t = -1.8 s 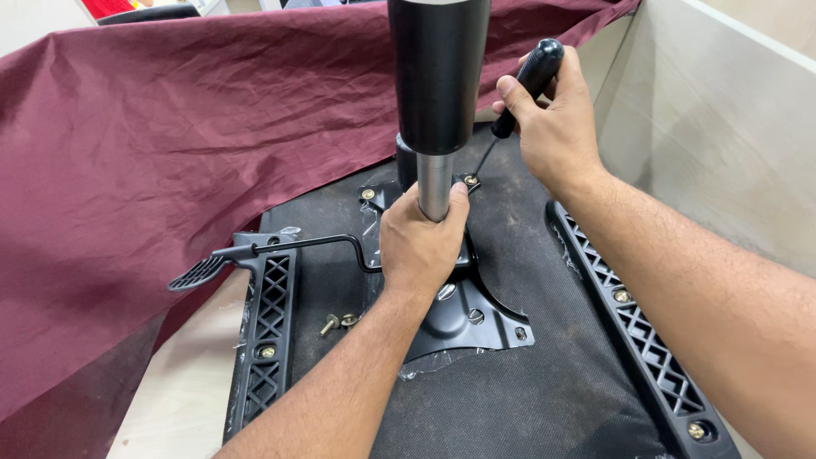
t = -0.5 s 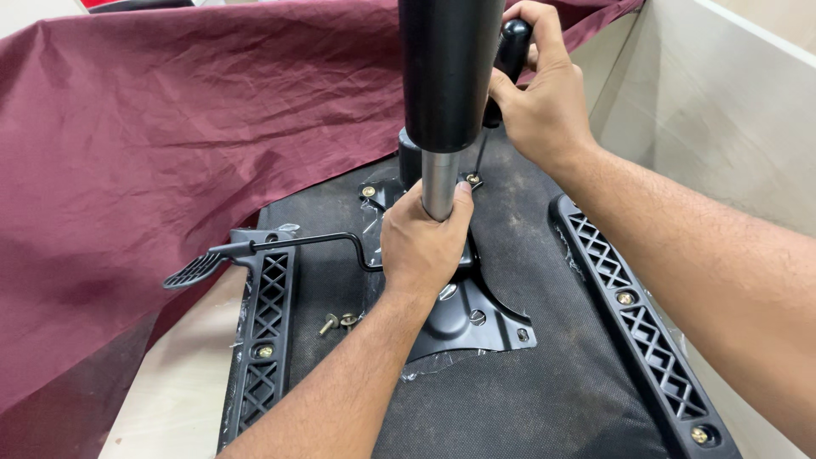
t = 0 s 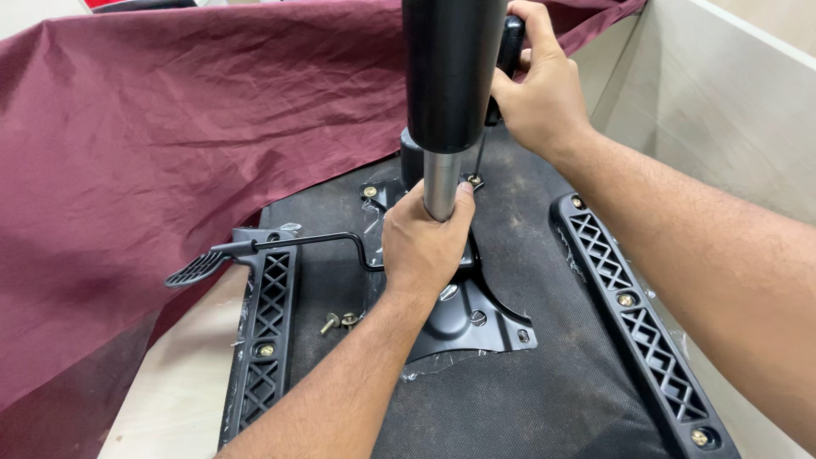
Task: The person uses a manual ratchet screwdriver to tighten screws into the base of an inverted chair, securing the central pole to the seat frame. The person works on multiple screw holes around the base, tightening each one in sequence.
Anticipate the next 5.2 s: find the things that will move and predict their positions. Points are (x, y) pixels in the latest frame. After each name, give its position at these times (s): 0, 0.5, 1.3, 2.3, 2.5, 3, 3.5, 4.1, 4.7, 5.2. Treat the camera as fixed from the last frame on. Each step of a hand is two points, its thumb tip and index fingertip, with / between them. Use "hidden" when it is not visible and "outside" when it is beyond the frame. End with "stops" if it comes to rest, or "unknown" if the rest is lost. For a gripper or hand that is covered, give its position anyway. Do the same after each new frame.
black-handled screwdriver: (496, 97) (498, 100) (491, 102) (483, 104) (497, 97) (488, 99) (488, 100) (494, 96) (479, 106) (482, 110)
left hand: (470, 188)/(454, 218) (464, 187)/(452, 215) (465, 187)/(453, 216) (463, 185)/(449, 211) (462, 186)/(448, 212) (463, 186)/(449, 213) (462, 186)/(450, 209) (462, 186)/(450, 210) (458, 181)/(447, 198) (465, 184)/(455, 201)
right hand: (482, 69)/(503, 16) (489, 60)/(506, 30) (485, 57)/(488, 34) (472, 59)/(478, 35) (502, 37)/(494, 21) (467, 54)/(475, 22) (470, 71)/(476, 35) (511, 44)/(504, 26) (475, 35)/(471, 63) (470, 11)/(474, 42)

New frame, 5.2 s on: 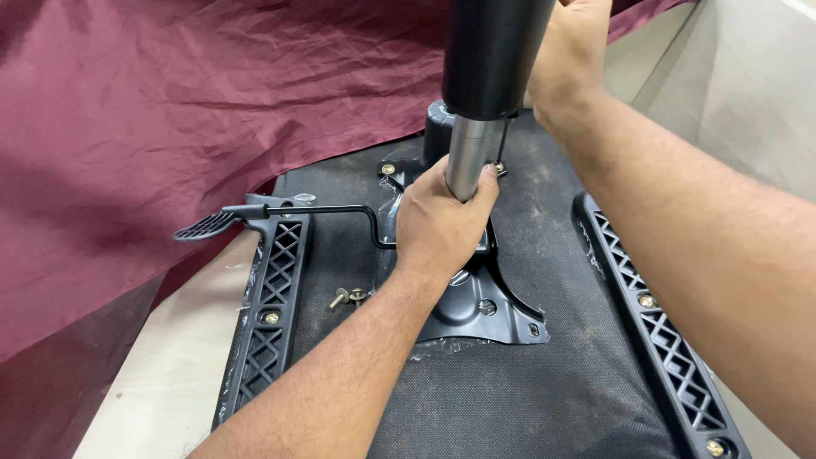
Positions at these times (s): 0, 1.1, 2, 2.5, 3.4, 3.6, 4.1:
left hand: (496, 171)/(483, 188) (493, 173)/(475, 198) (491, 170)/(479, 191) (474, 163)/(482, 189) (480, 167)/(479, 194) stops
right hand: outside/(521, 20) (532, 30)/(531, 29) outside/(547, 28) unknown

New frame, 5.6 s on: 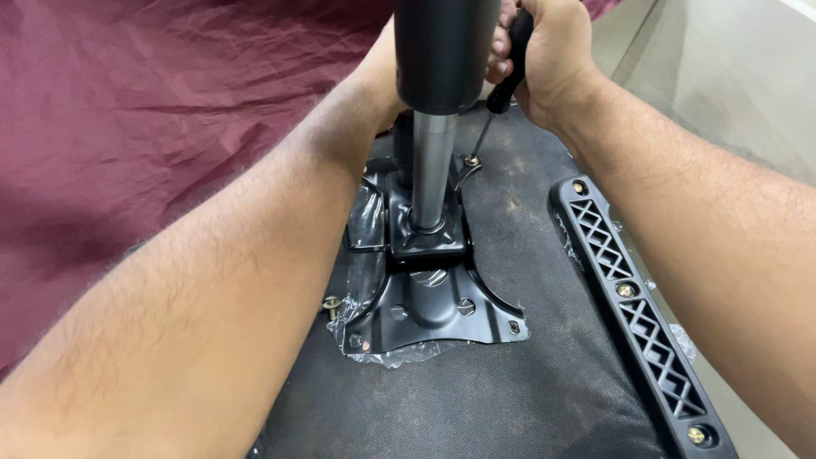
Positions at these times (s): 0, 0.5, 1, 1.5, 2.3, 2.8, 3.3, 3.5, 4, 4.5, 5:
black-handled screwdriver: (510, 80) (506, 72) (506, 63) (496, 55) (503, 70) stops
left hand: (478, 4)/(492, 22) (516, 96)/(510, 81) (519, 80)/(503, 76) (516, 78)/(513, 43) (526, 87)/(529, 52) (519, 86)/(509, 70) (518, 82)/(503, 65) (521, 83)/(502, 70) (517, 86)/(495, 83) stops
right hand: outside/(510, 16) outside/(494, 24) outside (494, 10)/outside (501, 20)/outside (504, 13)/outside (499, 18)/(498, 23) (504, 15)/(501, 14) (506, 19)/(502, 18) stops

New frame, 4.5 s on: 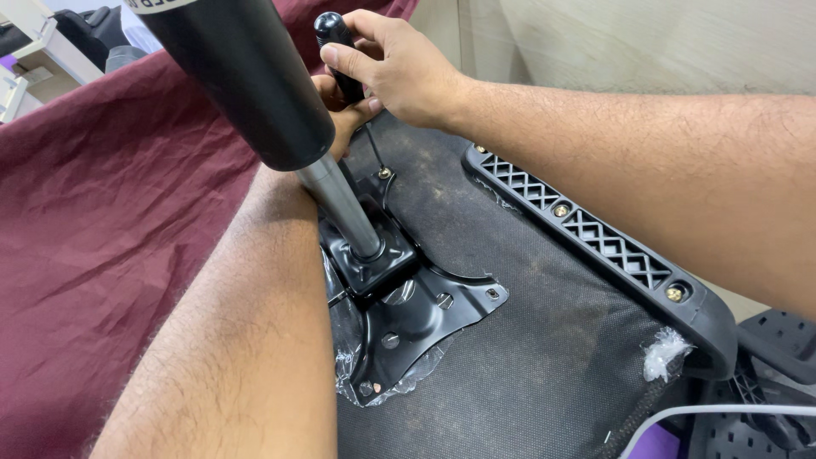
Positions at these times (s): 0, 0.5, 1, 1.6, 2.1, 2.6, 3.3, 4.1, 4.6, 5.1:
black-handled screwdriver: (353, 92) (353, 92) (353, 90) (355, 91) (356, 91) (358, 91) (362, 92) (367, 92) (369, 88) (374, 91)
left hand: (377, 97)/(357, 100) (377, 98)/(359, 100) (378, 97)/(361, 99) (379, 99)/(358, 103) (379, 99)/(364, 102) (382, 99)/(363, 105) (387, 103)/(368, 109) (391, 104)/(369, 118) (388, 102)/(377, 104) (397, 100)/(382, 105)
right hand: (328, 54)/(326, 54) (329, 54)/(328, 52) (331, 55)/(330, 52) (332, 54)/(331, 50) (334, 55)/(332, 51) (335, 55)/(334, 49) (343, 59)/(341, 52) (350, 59)/(349, 58) (360, 77)/(353, 40) (401, 127)/(407, 51)

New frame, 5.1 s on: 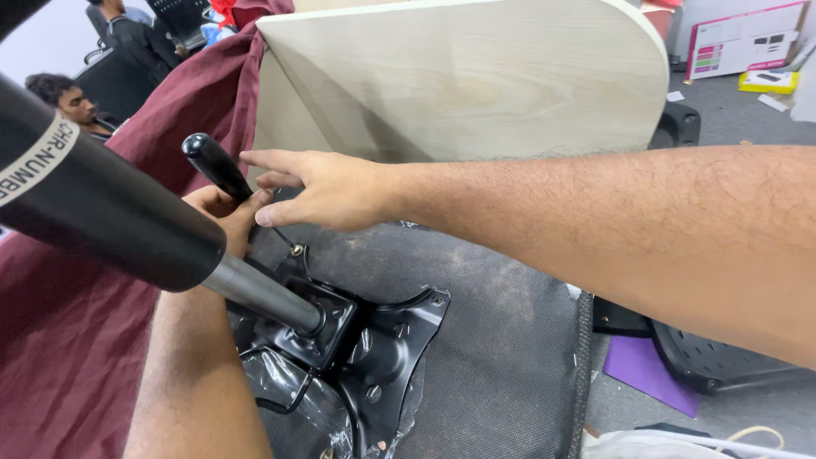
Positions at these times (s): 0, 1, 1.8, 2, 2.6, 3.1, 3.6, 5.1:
black-handled screwdriver: (241, 193) (241, 196) (232, 197) (234, 193) (233, 194) (236, 185) (229, 193) (222, 188)
left hand: (265, 191)/(256, 201) (268, 196)/(253, 214) (260, 198)/(239, 216) (262, 194)/(241, 211) (258, 200)/(234, 218) (264, 192)/(229, 196) (256, 195)/(226, 200) (251, 196)/(208, 189)
right hand: (269, 217)/(248, 153) (366, 183)/(358, 126) (379, 202)/(370, 151) (378, 206)/(370, 155) (381, 201)/(371, 152) (378, 200)/(368, 152) (378, 202)/(371, 162) (249, 192)/(258, 199)

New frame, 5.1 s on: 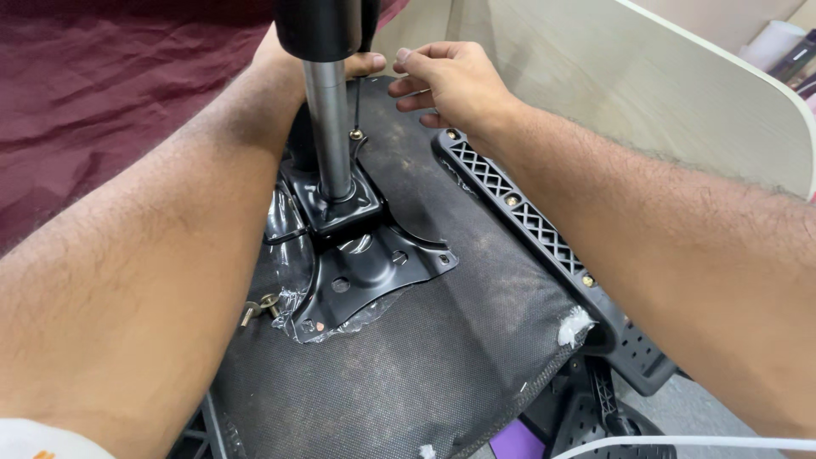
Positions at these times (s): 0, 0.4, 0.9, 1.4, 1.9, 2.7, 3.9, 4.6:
black-handled screwdriver: (365, 42) (365, 35) (359, 34) (353, 33) (355, 33) (356, 27) (352, 34) (349, 33)
left hand: (382, 68)/(351, 34) (381, 66)/(352, 36) (379, 60)/(357, 35) (375, 61)/(358, 38) (358, 46)/(344, 33) (366, 53)/(343, 26) stops
right hand: (402, 56)/(397, 71) (377, 32)/(379, 51) (373, 40)/(373, 16) outside/(370, 6) outside outside outside outside

